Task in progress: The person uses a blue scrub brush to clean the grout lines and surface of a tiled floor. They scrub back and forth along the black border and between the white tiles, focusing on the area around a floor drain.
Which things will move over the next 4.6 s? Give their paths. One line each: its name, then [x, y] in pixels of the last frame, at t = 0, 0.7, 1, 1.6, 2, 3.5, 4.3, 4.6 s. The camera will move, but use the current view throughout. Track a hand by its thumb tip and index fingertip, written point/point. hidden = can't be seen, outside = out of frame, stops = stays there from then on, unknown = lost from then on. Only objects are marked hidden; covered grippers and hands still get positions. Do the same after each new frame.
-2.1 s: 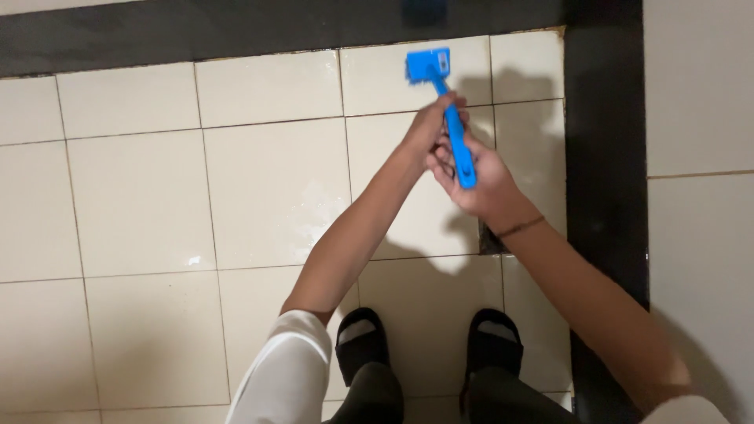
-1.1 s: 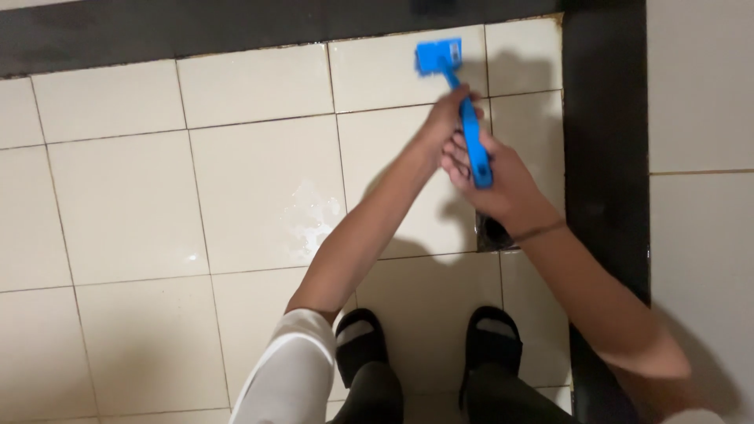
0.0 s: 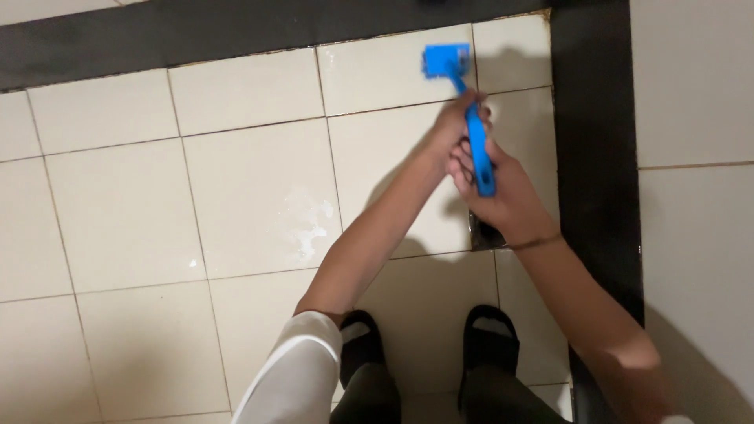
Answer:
blue scrub brush: [471, 115] [479, 92] [491, 118] [493, 136] [501, 164] [497, 185] [510, 234] [493, 204]
left hand: [473, 87]/[486, 97] [478, 63]/[492, 76] [491, 95]/[503, 103] [492, 109]/[507, 121] [501, 141]/[511, 153] [499, 165]/[505, 181] [512, 214]/[517, 234] [493, 183]/[498, 198]
right hand: [490, 136]/[466, 142] [494, 110]/[469, 120] [510, 141]/[485, 149] [512, 158]/[484, 166] [526, 192]/[497, 198] [519, 219]/[492, 225] [535, 269]/[504, 277] [513, 240]/[490, 239]

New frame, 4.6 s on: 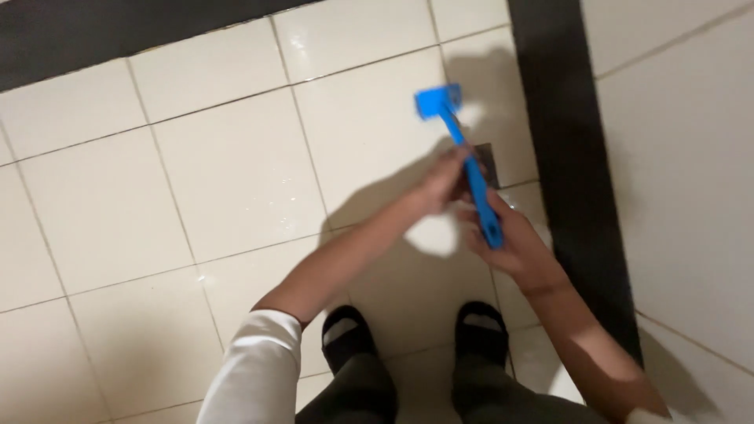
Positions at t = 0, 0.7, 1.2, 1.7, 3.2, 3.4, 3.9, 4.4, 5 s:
blue scrub brush: [470, 163] [482, 212] [466, 138] [489, 209] [437, 139] [432, 129] [437, 192] [416, 127] [437, 205]
left hand: [469, 142]/[475, 158] [481, 188]/[486, 205] [463, 115]/[475, 129] [488, 187]/[501, 203] [432, 111]/[442, 126] [427, 98]/[436, 115] [430, 163]/[440, 177] [410, 98]/[420, 114] [432, 179]/[440, 195]
right hand: [492, 193]/[471, 196] [504, 239]/[478, 244] [486, 163]/[462, 171] [516, 241]/[487, 244] [456, 159]/[434, 173] [449, 147]/[427, 161] [455, 212]/[435, 225] [433, 148]/[408, 161] [457, 231]/[437, 247]

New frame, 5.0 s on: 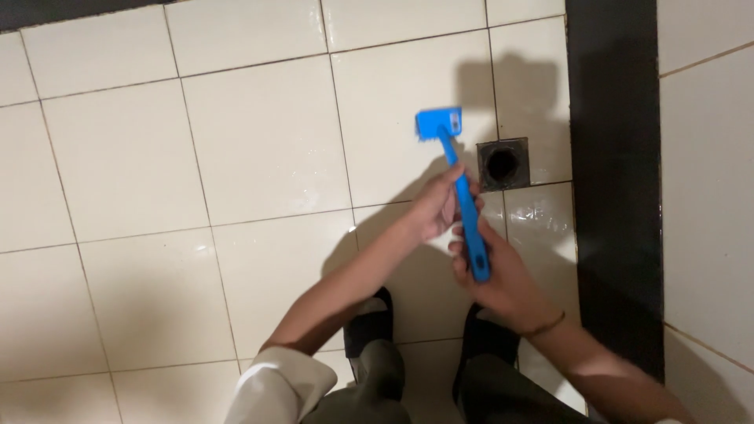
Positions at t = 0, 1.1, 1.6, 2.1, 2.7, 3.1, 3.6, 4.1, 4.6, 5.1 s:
blue scrub brush: [463, 190] [471, 184] [480, 178] [481, 210] [487, 238] [490, 240] [466, 182] [434, 194] [415, 105] [410, 184]
left hand: [460, 162]/[467, 180] [471, 156]/[479, 174] [477, 145]/[485, 163] [478, 181]/[486, 200] [481, 212]/[491, 231] [485, 213]/[494, 231] [462, 147]/[472, 165] [431, 162]/[444, 176] [415, 67]/[420, 93] [403, 156]/[414, 166]
right hand: [482, 218]/[458, 233] [494, 215]/[474, 233] [505, 205]/[477, 216] [501, 244]/[477, 262] [516, 274]/[492, 289] [514, 274]/[492, 296] [482, 202]/[458, 219] [451, 207]/[431, 232] [426, 116]/[406, 135] [427, 213]/[402, 220]

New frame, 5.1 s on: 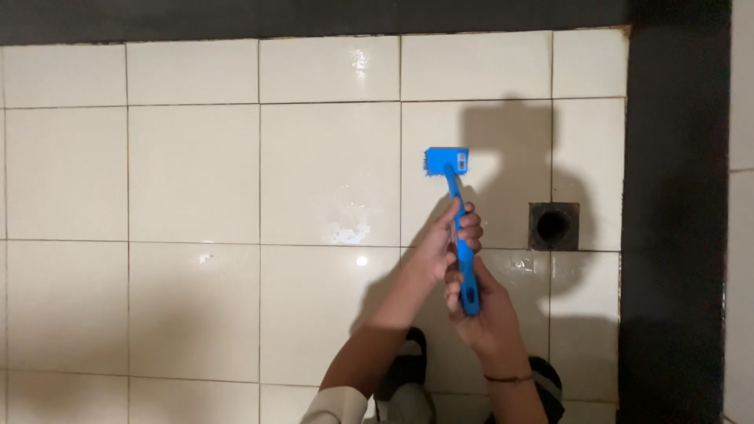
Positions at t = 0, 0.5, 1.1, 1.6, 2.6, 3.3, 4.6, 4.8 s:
blue scrub brush: [462, 227] [441, 160] [443, 229] [428, 172] [453, 169] [442, 192] [429, 216] [429, 220]
left hand: [457, 200]/[466, 210] [441, 129]/[446, 137] [442, 203]/[448, 211] [428, 138]/[432, 150] outside [263, 416]/[296, 387] [429, 194]/[439, 206] [431, 199]/[438, 212]
right hand: [478, 258]/[453, 262] [454, 179]/[430, 185] [459, 259]/[437, 267] [440, 194]/[424, 206] [466, 183]/[456, 188] [455, 208]/[447, 221] [445, 243]/[419, 249] [445, 242]/[420, 258]

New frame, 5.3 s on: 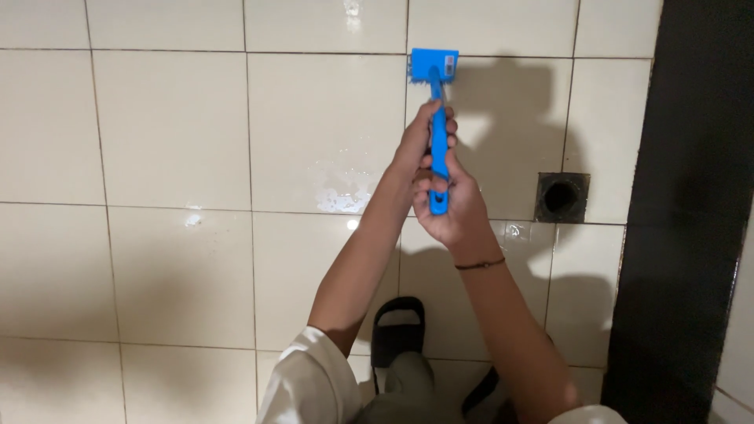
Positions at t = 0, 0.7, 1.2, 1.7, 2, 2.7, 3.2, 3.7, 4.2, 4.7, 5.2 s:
blue scrub brush: [439, 127] [447, 166] [452, 165] [441, 177] [458, 154] [454, 151] [456, 210] [450, 175] [446, 235] [447, 184] [441, 247]
left hand: [439, 101]/[451, 114] [447, 140]/[457, 155] [452, 136]/[461, 150] [442, 149]/[451, 161] [454, 120]/[466, 133] [459, 114]/[483, 134] [458, 185]/[463, 201] [454, 149]/[457, 163] [449, 212]/[455, 232] [449, 159]/[453, 176] [445, 231]/[449, 244]
right hand: [452, 147]/[431, 162] [461, 190]/[434, 204] [471, 189]/[446, 190] [457, 205]/[428, 214] [468, 175]/[443, 195] [468, 170]/[445, 184] [461, 236]/[451, 253] [463, 195]/[439, 215] [455, 259]/[431, 288] [457, 205]/[435, 231] [453, 274]/[426, 305]

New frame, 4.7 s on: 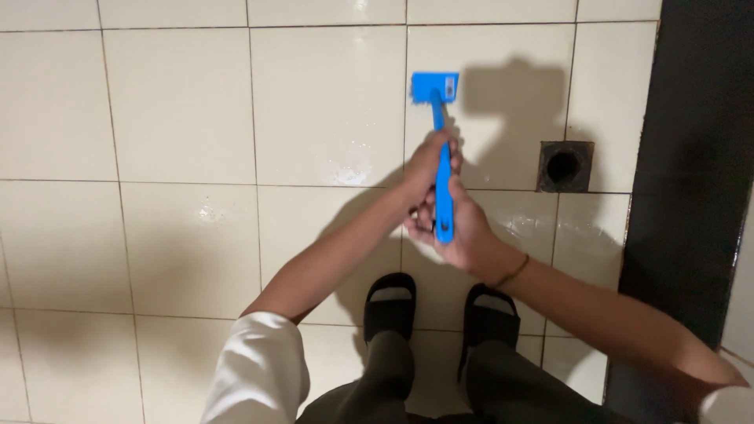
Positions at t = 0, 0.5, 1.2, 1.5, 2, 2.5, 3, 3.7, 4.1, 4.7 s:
blue scrub brush: [444, 154] [439, 218] [444, 143] [445, 109] [446, 173] [443, 224] [469, 189] [484, 180] [482, 260] [489, 131]
left hand: [446, 129]/[450, 146] [443, 202]/[447, 216] [449, 122]/[454, 137] [448, 87]/[454, 107] [448, 158]/[457, 170] [443, 210]/[452, 223] [470, 168]/[476, 181] [483, 157]/[489, 171] [483, 242]/[493, 261] [491, 110]/[492, 127]
right hand: [455, 175]/[433, 201] [451, 244]/[424, 275] [458, 167]/[426, 195] [459, 129]/[429, 163] [456, 203]/[435, 232] [455, 257]/[432, 287] [483, 210]/[460, 240] [502, 202]/[472, 233] [499, 293]/[472, 328] [504, 153]/[472, 186]

